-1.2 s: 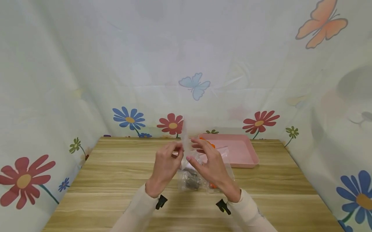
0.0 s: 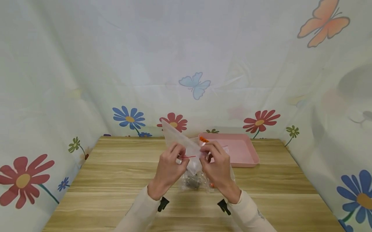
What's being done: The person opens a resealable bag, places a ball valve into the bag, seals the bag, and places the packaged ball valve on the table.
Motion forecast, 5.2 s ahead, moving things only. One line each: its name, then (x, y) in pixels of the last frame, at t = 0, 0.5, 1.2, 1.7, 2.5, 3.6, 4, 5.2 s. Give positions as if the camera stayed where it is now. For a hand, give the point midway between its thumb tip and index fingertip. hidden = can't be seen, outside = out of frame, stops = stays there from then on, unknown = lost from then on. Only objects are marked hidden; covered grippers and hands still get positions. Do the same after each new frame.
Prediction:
clear resealable bag with red zip line: (183, 142) (189, 145) (189, 150) (190, 159) (186, 165) stops
right hand: (205, 151) (211, 151) (206, 150) (206, 151) (204, 150) (211, 130) (211, 131) (209, 139)

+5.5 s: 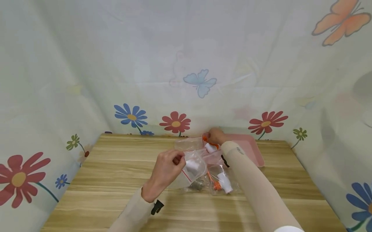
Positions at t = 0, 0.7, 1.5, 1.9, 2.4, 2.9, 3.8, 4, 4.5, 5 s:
white ball valve with orange handle: (210, 146) (211, 147) (213, 147) (213, 147) (212, 147) (213, 146) (218, 138) (219, 137) (218, 138) (212, 142)
right hand: (211, 139) (213, 143) (213, 138) (211, 139) (212, 140) (215, 138) (222, 128) (223, 127) (223, 128) (219, 131)

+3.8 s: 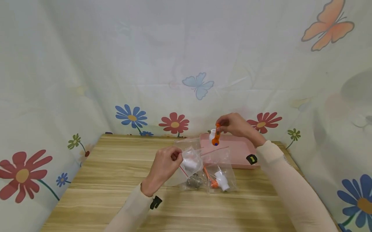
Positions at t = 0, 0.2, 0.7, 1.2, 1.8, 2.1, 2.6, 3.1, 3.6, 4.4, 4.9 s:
white ball valve with orange handle: (214, 136) (216, 134) (214, 135) (208, 137) (201, 146) (198, 150) (195, 154) (194, 157) (192, 159) (189, 170) (188, 173)
right hand: (219, 128) (220, 126) (220, 127) (216, 129) (210, 140) (206, 143) (204, 147) (199, 152) (197, 156) (194, 163) (194, 164)

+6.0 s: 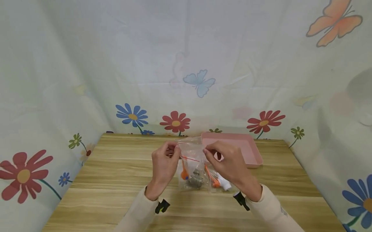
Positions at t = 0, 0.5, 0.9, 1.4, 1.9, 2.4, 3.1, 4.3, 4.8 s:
white ball valve with orange handle: (185, 172) (184, 172) (186, 173) (190, 174) (197, 178) (197, 180) (196, 183) stops
left hand: (183, 146) (182, 144) (182, 146) (181, 147) (185, 148) (198, 150) (200, 157) (197, 159) (194, 160)
right hand: (207, 152) (200, 159) (199, 157) (202, 154) (205, 154) (203, 154) (201, 156) stops

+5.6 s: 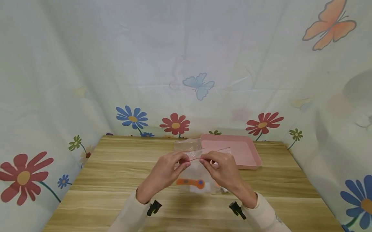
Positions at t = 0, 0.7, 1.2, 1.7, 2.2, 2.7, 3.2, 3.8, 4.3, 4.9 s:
white ball valve with orange handle: (195, 185) (194, 185) (199, 184) (197, 185) (201, 182) (203, 184) (202, 183) (203, 181) (201, 182) (192, 183)
left hand: (193, 163) (190, 162) (188, 163) (188, 163) (187, 163) (187, 163) (185, 165) (183, 166) (181, 165) (176, 160)
right hand: (203, 160) (205, 159) (208, 157) (209, 157) (210, 156) stops

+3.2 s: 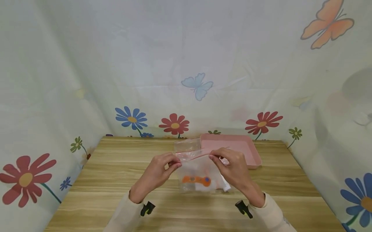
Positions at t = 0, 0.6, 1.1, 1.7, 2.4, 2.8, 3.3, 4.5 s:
clear resealable bag with red zip line: (200, 173) (200, 172) (198, 173) (192, 173) (175, 175) (168, 178) (160, 182) (162, 175)
white ball valve with orange handle: (201, 183) (202, 181) (200, 182) (191, 182) (172, 183) (165, 185) (157, 189) (159, 183)
left hand: (184, 165) (182, 166) (180, 165) (175, 160) (161, 159) (154, 161) (146, 163) (150, 152)
right hand: (211, 155) (212, 155) (212, 155) (211, 156) (198, 162) (190, 166) (181, 171) (181, 153)

